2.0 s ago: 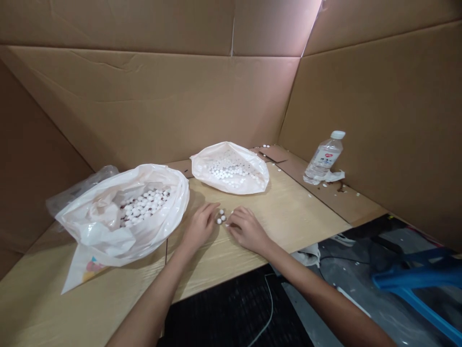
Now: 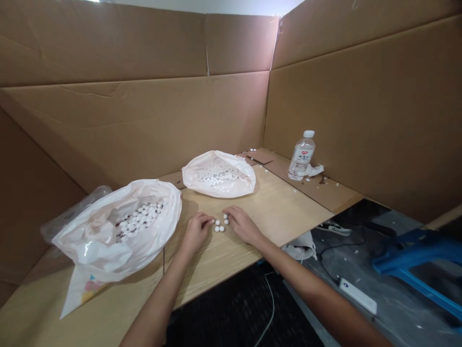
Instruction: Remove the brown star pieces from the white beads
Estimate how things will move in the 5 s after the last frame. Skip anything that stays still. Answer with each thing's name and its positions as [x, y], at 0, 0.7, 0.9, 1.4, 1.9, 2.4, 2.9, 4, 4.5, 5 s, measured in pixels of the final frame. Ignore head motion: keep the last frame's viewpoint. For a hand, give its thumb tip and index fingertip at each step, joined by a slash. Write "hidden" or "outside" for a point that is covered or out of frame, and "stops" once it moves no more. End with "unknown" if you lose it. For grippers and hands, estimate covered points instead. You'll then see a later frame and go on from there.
left hand: [212, 220]/[217, 221] [209, 218]/[212, 220] [210, 218]/[212, 222] [213, 220]/[216, 224] [212, 221]/[218, 219] [215, 225]/[225, 221] [211, 226]/[222, 222] [211, 220]/[218, 217] [206, 217]/[211, 211] [196, 214]/[202, 211]
right hand: [230, 217]/[221, 214] [229, 216]/[222, 215] [229, 217]/[222, 215] [229, 217]/[223, 216] [227, 221]/[220, 221] [227, 221]/[221, 221] [225, 221]/[219, 215] [227, 336]/[225, 331] [212, 233]/[206, 223] [206, 227]/[204, 225]

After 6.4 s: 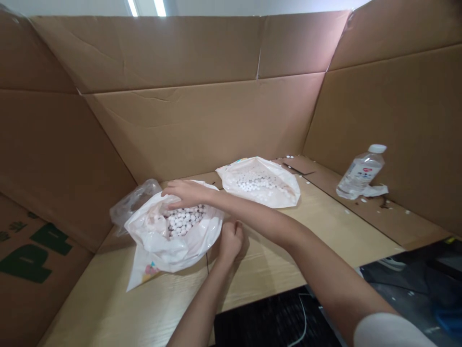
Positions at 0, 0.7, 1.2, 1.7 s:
left hand: [238, 221]/[242, 215] [239, 226]/[248, 221] stops
right hand: [165, 208]/[161, 197] [208, 207]/[204, 211] unknown

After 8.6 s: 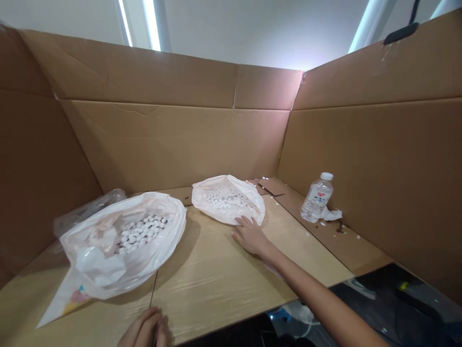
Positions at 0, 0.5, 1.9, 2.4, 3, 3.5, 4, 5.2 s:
large white plastic bag of beads: [124, 244] [124, 244] [130, 235] [130, 234] [129, 233] [131, 237] [129, 240] [133, 242]
right hand: [231, 233]/[234, 230] [224, 211]/[227, 218] [282, 309]/[278, 324] outside outside [226, 238]/[218, 240] [253, 223]/[250, 224] [235, 219]/[231, 217]

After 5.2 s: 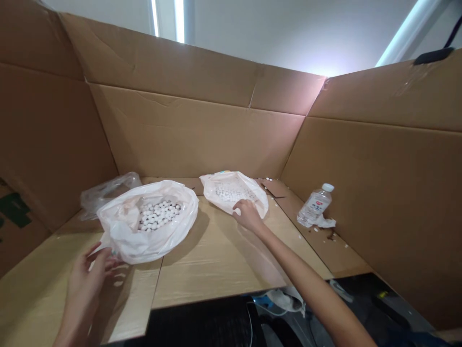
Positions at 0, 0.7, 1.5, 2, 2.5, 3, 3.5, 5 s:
large white plastic bag of beads: [149, 221] [152, 223] [157, 253] [162, 245] [165, 250] [168, 261] [170, 261] [171, 265]
left hand: [114, 249]/[101, 240] [122, 227]/[106, 229] [56, 301]/outside unknown
right hand: [236, 213]/[234, 211] [185, 203]/[193, 198] [238, 239]/[240, 234] [232, 228]/[233, 225] [220, 241]/[224, 234] [132, 295]/[122, 288] [173, 262]/[170, 251] [145, 296]/[140, 274]

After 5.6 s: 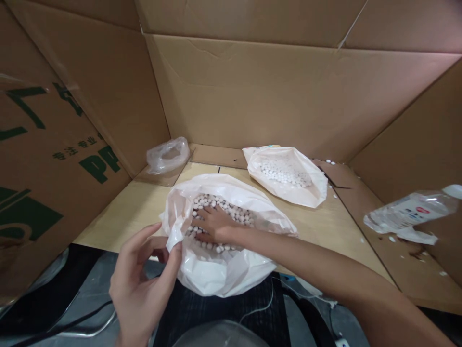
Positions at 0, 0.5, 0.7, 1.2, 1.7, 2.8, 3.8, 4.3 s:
handful of white beads: hidden hidden hidden hidden hidden [199, 213] [224, 221] [222, 221]
right hand: [197, 236]/[192, 224] [198, 226]/[202, 204] [195, 236]/[196, 210] [195, 238]/[193, 207] [196, 238]/[192, 211] [199, 226]/[192, 213] [226, 219]/[222, 207] [224, 207]/[216, 205]

